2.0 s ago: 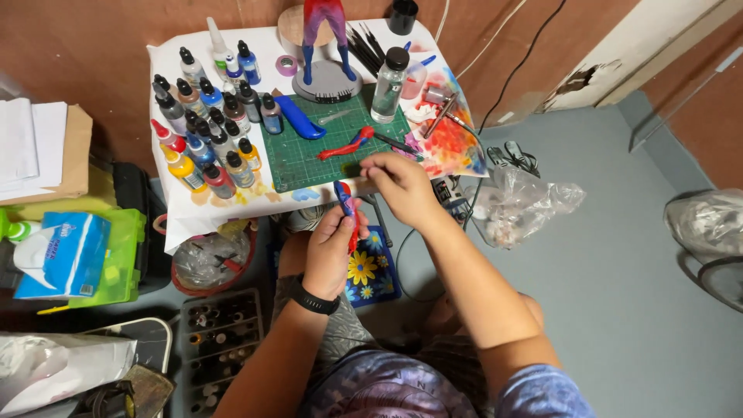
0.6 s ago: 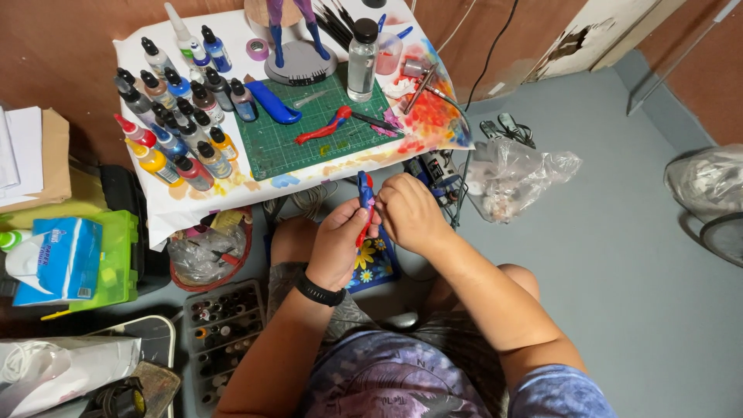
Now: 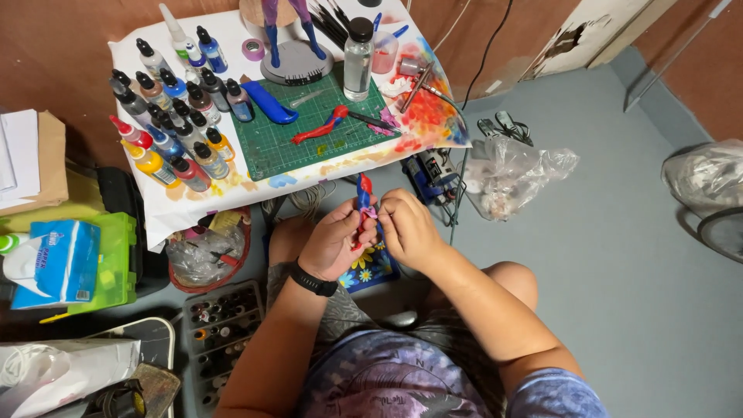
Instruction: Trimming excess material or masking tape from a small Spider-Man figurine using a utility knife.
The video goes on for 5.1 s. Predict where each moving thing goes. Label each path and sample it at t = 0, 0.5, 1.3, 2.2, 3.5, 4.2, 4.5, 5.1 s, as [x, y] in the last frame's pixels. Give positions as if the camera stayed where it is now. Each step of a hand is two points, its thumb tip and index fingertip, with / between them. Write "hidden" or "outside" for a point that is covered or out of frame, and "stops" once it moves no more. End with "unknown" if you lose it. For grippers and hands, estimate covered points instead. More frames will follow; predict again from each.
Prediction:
red and blue figurine arm: [365, 207] [357, 203] [338, 202] [331, 203] [348, 202] [368, 201] [366, 196] [352, 176]
black tweezers: [370, 121] [370, 121] [370, 121] [374, 122] [391, 170] [398, 232] [400, 235] [403, 187]
left hand: [359, 212]/[375, 202] [358, 203]/[369, 186] [342, 198]/[346, 185] [333, 202]/[339, 188] [350, 202]/[354, 185] [368, 199]/[378, 185] [366, 191]/[374, 178] [364, 177]/[348, 174]
right hand: [384, 213]/[384, 217] [377, 222]/[378, 226] [382, 133]/[386, 134] [384, 130]/[405, 129] [372, 175]/[369, 172] [386, 220]/[388, 218] [385, 226]/[387, 223] [393, 187]/[389, 190]

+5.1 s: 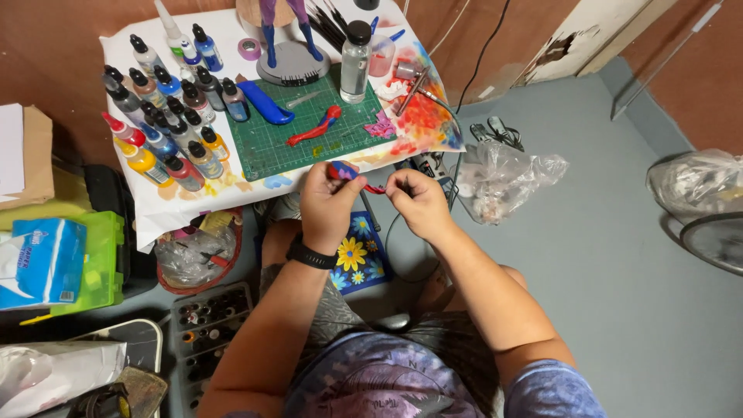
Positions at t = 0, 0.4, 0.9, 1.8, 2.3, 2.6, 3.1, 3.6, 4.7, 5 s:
red and blue figurine arm: [351, 176] [343, 171] [351, 174] [367, 187] [376, 208] [380, 221] [378, 224] [357, 212] stops
black tweezers: [402, 188] [395, 183] [403, 178] [402, 198] [409, 189] [417, 186] [452, 163] [378, 125] [383, 124] [394, 129]
pink masking tape strip: hidden [371, 183] [380, 172] [375, 194] [383, 197] [390, 200] [421, 167] [371, 125] hidden hidden
left hand: [362, 178]/[347, 174] [359, 173]/[341, 173] [368, 176]/[349, 169] [371, 186]/[371, 176] [377, 197]/[382, 187] [379, 206]/[388, 201] [375, 211]/[387, 209] [349, 198]/[366, 186] [346, 201]/[369, 187] [352, 203]/[372, 189]
right hand: [390, 188]/[387, 191] [384, 187]/[380, 192] [384, 184]/[404, 152] [384, 198]/[385, 204] [392, 188]/[392, 194] [404, 182]/[402, 190] [440, 160]/[436, 165] [381, 126]/[385, 122] [388, 123]/[384, 115] [405, 126]/[405, 105]

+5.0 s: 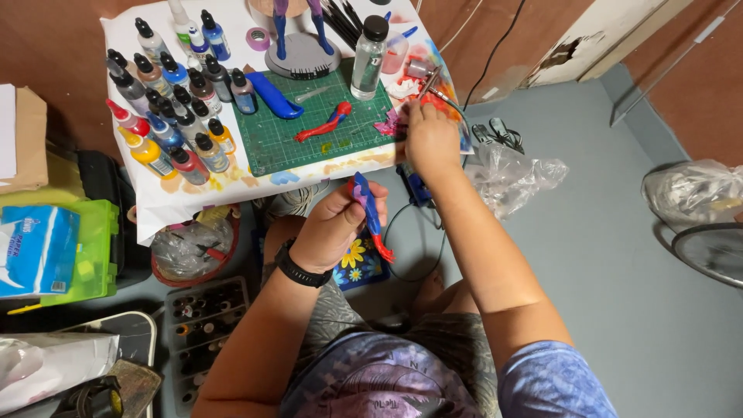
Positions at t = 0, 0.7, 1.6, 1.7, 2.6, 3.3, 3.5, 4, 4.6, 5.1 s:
red and blue figurine arm: [371, 215] [389, 218] [405, 230] [407, 232] [418, 248] [413, 232] [417, 232] [417, 241] [420, 255] [422, 237]
black tweezers: [402, 130] [425, 224] [431, 228] [432, 229] [452, 236] [478, 237] [488, 233] [478, 248] stops
left hand: [362, 207]/[381, 192] [386, 210]/[401, 197] [414, 230]/[430, 216] [416, 234]/[431, 224] [414, 248]/[433, 238] [429, 238]/[430, 219] [428, 237]/[428, 218] [438, 248]/[439, 230] [445, 257]/[450, 245] [438, 243]/[433, 229]
right hand: [413, 128]/[415, 106] [399, 234]/[400, 224] [410, 239]/[408, 231] [406, 243]/[409, 230] [427, 241]/[421, 242] [449, 230]/[438, 230] [463, 227]/[450, 227] [444, 253]/[451, 235] [440, 242]/[447, 236] [454, 244]/[448, 232]

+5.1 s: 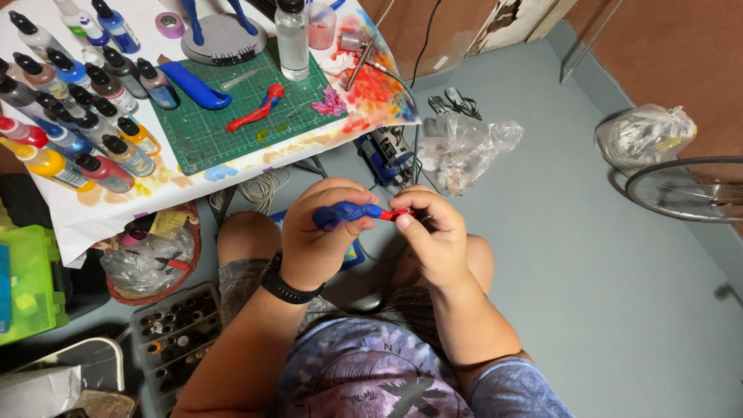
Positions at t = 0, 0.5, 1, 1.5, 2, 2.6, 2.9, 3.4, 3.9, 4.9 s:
red and blue figurine arm: [363, 212] [367, 211] [359, 205] [312, 222] [317, 221] [293, 214] [338, 205] [429, 250] [433, 260] [426, 250]
black tweezers: [425, 217] [432, 229] [428, 206] [284, 131] [277, 126] [269, 121] stops
blue utility knife: [194, 86] [194, 86] [194, 86] [194, 86] [184, 83] [270, 59] [429, 248] [457, 303] [443, 302] [438, 300]
left hand: [376, 216]/[370, 202] [377, 216]/[368, 198] [374, 209]/[371, 182] [312, 219]/[311, 210] [323, 217]/[322, 212] [292, 209]/[299, 195] [339, 192]/[362, 184] [434, 243]/[456, 236] [444, 262]/[463, 251] [435, 245]/[453, 240]
right hand: [399, 215]/[393, 204] [391, 226]/[408, 211] [412, 203]/[412, 185] [293, 133]/[284, 130] [207, 103]/[200, 74] [303, 78]/[294, 59] [437, 254]/[434, 217] [462, 309]/[462, 274] [448, 304]/[453, 270] [442, 304]/[445, 275]

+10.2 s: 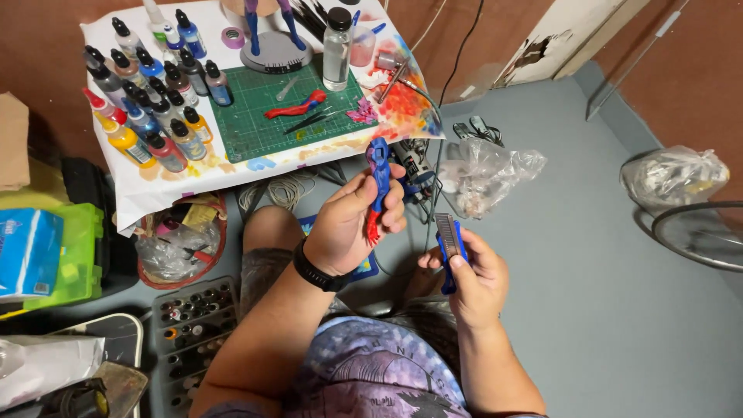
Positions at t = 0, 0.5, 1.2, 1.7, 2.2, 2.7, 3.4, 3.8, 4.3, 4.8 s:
red and blue figurine arm: [378, 189] [380, 191] [393, 202] [378, 183] [362, 176] [357, 177] [380, 188] [351, 180] [312, 191] [253, 184]
blue utility knife: [450, 250] [453, 260] [396, 272] [437, 248] [431, 248] [431, 249] [422, 248] [413, 238] [388, 213] [283, 130]
left hand: [376, 179]/[403, 170] [379, 186]/[400, 175] [395, 194]/[407, 188] [385, 177]/[387, 166] [356, 166]/[367, 159] [349, 165]/[359, 160] [403, 203]/[390, 180] [370, 188]/[360, 176] [312, 191]/[317, 178] [256, 190]/[254, 174]
right hand: [456, 260]/[463, 231] [443, 267]/[440, 241] [399, 270]/[395, 250] [437, 253]/[426, 236] [432, 252]/[419, 232] [431, 253]/[418, 234] [420, 252]/[410, 235] [416, 240]/[405, 231] [379, 229]/[384, 207] [282, 138]/[290, 114]

